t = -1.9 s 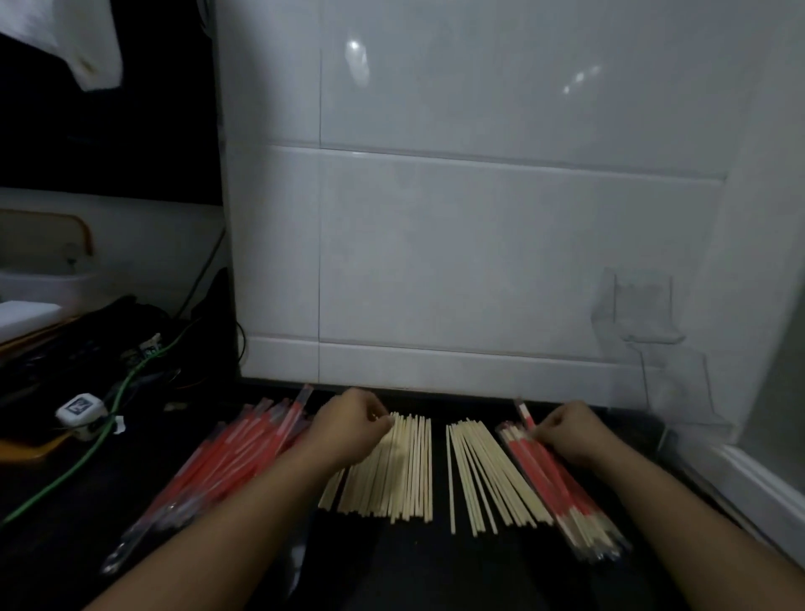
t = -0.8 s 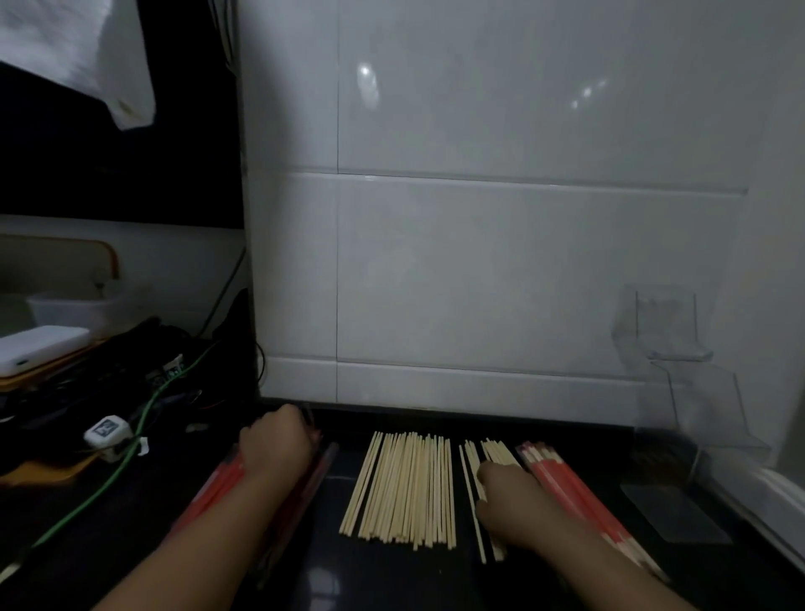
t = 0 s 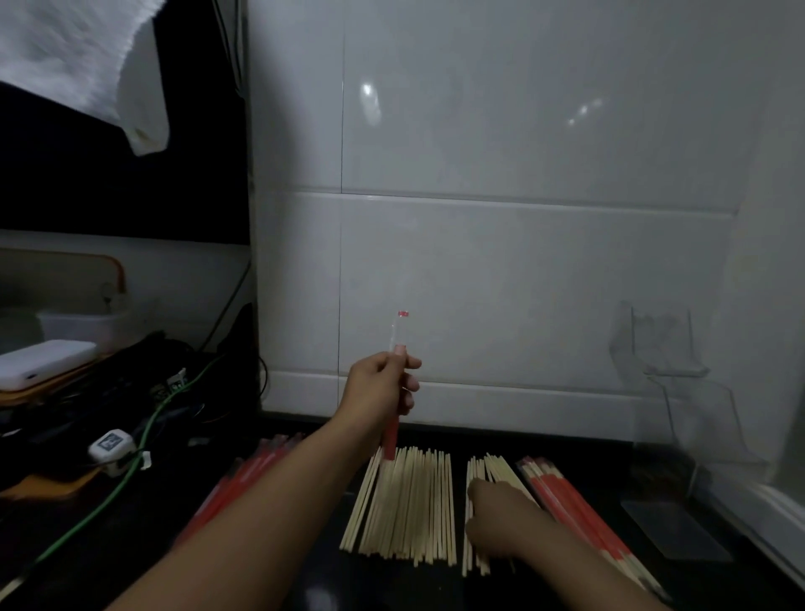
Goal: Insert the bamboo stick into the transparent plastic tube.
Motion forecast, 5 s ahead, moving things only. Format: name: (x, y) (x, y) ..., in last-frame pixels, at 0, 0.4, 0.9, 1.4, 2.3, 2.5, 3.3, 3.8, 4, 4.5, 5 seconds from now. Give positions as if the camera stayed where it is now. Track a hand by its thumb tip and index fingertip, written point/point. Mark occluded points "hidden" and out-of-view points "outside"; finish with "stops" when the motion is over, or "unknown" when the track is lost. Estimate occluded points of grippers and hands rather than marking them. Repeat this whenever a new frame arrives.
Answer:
red and clear plastic sleeve: (395, 397) (399, 404) (411, 420) (409, 429) (410, 436) (411, 439) (409, 443) (421, 457) (417, 444) (427, 447) (420, 448)
bamboo stick: hidden hidden (474, 470) (523, 270) (508, 280) (502, 288) (425, 402) hidden hidden hidden hidden
bamboo stick: hidden hidden (494, 527) (494, 527) (494, 527) (494, 527) (494, 527) (494, 527) (494, 527) (498, 447) (502, 349)
left hand: (397, 347)/(416, 366) (400, 357)/(411, 352) (404, 358)/(414, 348) (434, 368)/(439, 373) (442, 378)/(447, 376) (442, 381)/(447, 377) (436, 376)/(445, 369) (438, 379)/(446, 373) (428, 374)/(435, 365) (421, 376)/(432, 375) (421, 379)/(429, 378)
right hand: (476, 515)/(472, 500) (465, 523)/(468, 500) (473, 483)/(472, 497) (535, 252)/(515, 264) (523, 253)/(501, 270) (515, 261)/(495, 278) (473, 345)/(439, 316) (479, 372)/(457, 336) (491, 464)/(483, 439) (487, 548)/(480, 504) (502, 342)/(494, 337)

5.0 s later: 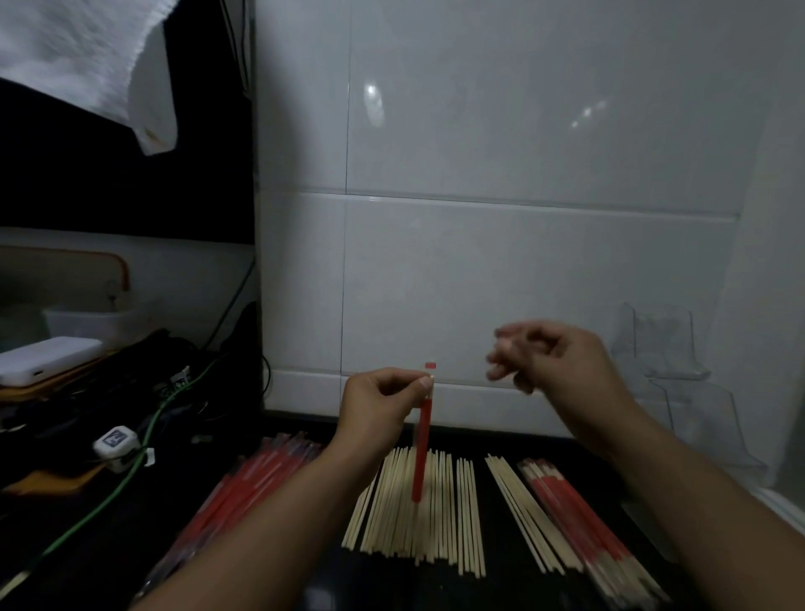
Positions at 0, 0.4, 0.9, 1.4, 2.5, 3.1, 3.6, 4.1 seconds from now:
red and clear plastic sleeve: (423, 447) (426, 457) (412, 461) (417, 454) (416, 464) (441, 436) (458, 434) (453, 425)
bamboo stick: (506, 350) (536, 294) (528, 307) (528, 313) (420, 451) hidden hidden hidden
left hand: (424, 379)/(432, 379) (435, 387)/(440, 389) (438, 392)/(445, 389) (441, 392)/(446, 390) (434, 383)/(447, 383) (445, 404)/(451, 401) (467, 417)/(462, 404) (450, 397)/(452, 395)
right hand: (505, 344)/(497, 339) (572, 257)/(546, 276) (566, 267)/(540, 287) (563, 268)/(539, 291) (452, 362)/(450, 346) (460, 341)/(456, 352) (465, 342)/(462, 357) (465, 438)/(452, 448)

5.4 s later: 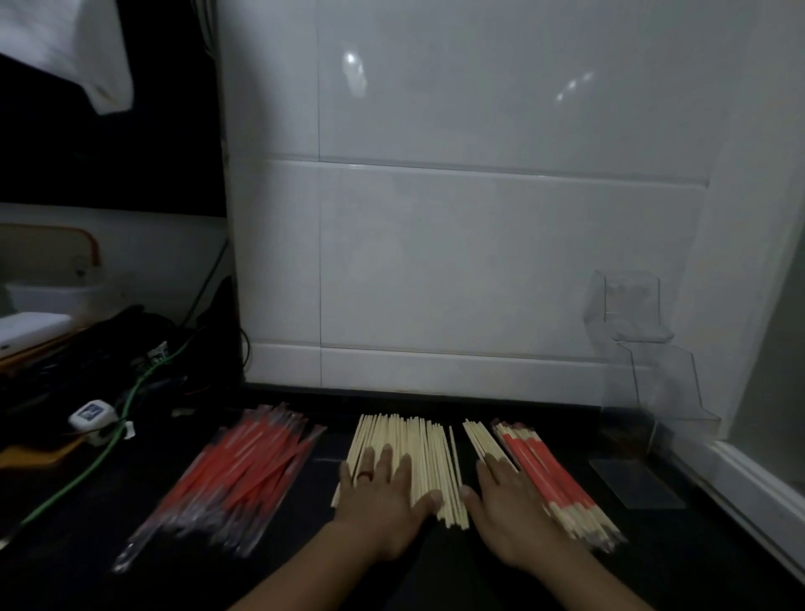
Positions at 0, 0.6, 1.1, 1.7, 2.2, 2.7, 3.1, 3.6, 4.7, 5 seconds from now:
red and clear plastic sleeve: (282, 485) (302, 442) (318, 407) (371, 403) (381, 415) (370, 418) (369, 419) (373, 413) (383, 404) (383, 411)
bamboo stick: hidden hidden hidden (473, 381) (490, 262) (495, 256) (479, 272) (408, 357) hidden hidden
left hand: (436, 492)/(404, 451) (325, 426)/(317, 419) (326, 403)/(318, 414) (382, 328)/(405, 339) (406, 344)/(417, 340) (411, 345)/(423, 343) (412, 345)/(425, 344) (410, 342)/(424, 338) (398, 339)/(411, 335) (400, 343)/(413, 340)
right hand: (458, 479)/(478, 453) (437, 488)/(442, 487) (451, 493)/(447, 494) (455, 372)/(453, 384) (545, 193)/(521, 215) (550, 188)/(527, 209) (520, 209)/(502, 229) (452, 303)/(422, 274) (449, 517)/(447, 463) (452, 511)/(450, 485)

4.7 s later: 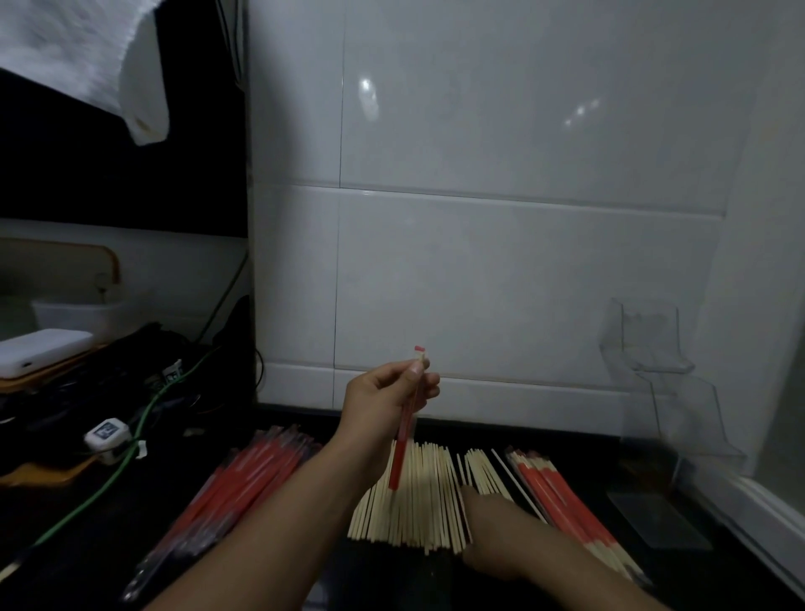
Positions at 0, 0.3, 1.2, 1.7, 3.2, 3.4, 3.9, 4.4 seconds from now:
red and clear plastic sleeve: (404, 435) (404, 441) (394, 455) (399, 446) (411, 469) (414, 469) (429, 423) (460, 417)
bamboo stick: hidden hidden (529, 316) (524, 318) (415, 459) hidden hidden hidden
left hand: (417, 366)/(430, 362) (418, 370)/(431, 368) (423, 381)/(434, 377) (428, 386)/(437, 378) (442, 394)/(457, 388) (443, 391)/(457, 385) (446, 415)/(450, 406) (466, 429)/(474, 432)
right hand: (465, 552)/(462, 494) (468, 546)/(466, 517) (608, 258)/(582, 283) (593, 262)/(571, 289) (448, 367)/(450, 350) (446, 367)/(445, 377) (447, 340)/(446, 350) (472, 396)/(463, 407)

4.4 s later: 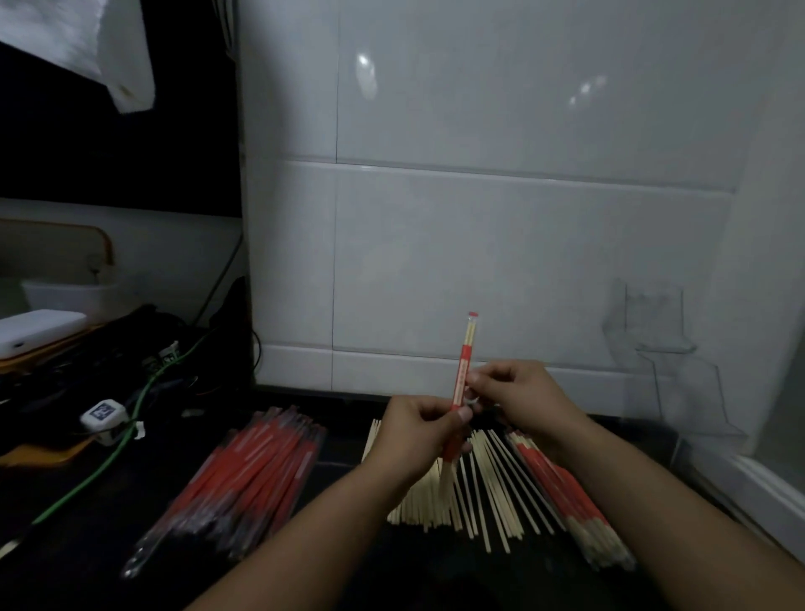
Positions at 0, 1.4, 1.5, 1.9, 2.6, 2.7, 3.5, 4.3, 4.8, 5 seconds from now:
red and clear plastic sleeve: hidden hidden hidden hidden (350, 385) (369, 377) (400, 383) (409, 390) (411, 390) (416, 389)
bamboo stick: hidden hidden hidden hidden (479, 459) (483, 428) (512, 309) (510, 307) (528, 299) (519, 306)
left hand: (466, 409)/(474, 411) (354, 438)/(359, 449) (332, 438)/(334, 450) (312, 445)/(328, 437) (363, 369)/(370, 376) (385, 364)/(386, 381) (415, 357)/(433, 362) (422, 375)/(440, 368) (418, 374)/(441, 372) (424, 376)/(445, 375)
right hand: (472, 376)/(462, 387) (508, 459)/(499, 457) (491, 475)/(491, 477) (472, 490)/(479, 500) (480, 467)/(468, 459) (488, 437)/(476, 434) (558, 269)/(545, 282) (557, 263)/(544, 275) (576, 258)/(562, 267) (565, 265)/(554, 275)

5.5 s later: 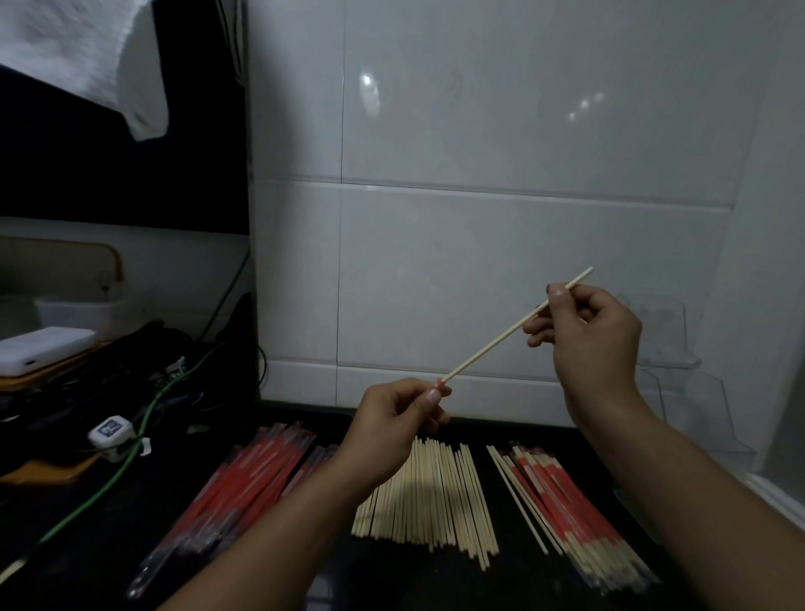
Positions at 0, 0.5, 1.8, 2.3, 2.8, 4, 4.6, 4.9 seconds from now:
red and clear plastic sleeve: (420, 407) (418, 406) (398, 413) (395, 414) (389, 408) (385, 463) (403, 453) (406, 452)
bamboo stick: (517, 325) (440, 381) hidden hidden hidden hidden hidden hidden
bamboo stick: hidden hidden hidden (507, 492) (483, 425) (517, 332) (495, 344) (438, 397)
left hand: (431, 393)/(450, 391) (430, 387)/(453, 389) (404, 382)/(421, 372) (401, 385)/(418, 375) (397, 380)/(413, 369) (416, 395)/(440, 387) (428, 404)/(452, 400) (434, 399)/(459, 399)
right hand: (557, 283)/(546, 295) (465, 345)/(484, 286) (483, 529)/(485, 517) (498, 509)/(491, 510) (502, 402)/(495, 411) (588, 279)/(564, 299) (539, 292)/(519, 311) (451, 374)/(446, 344)

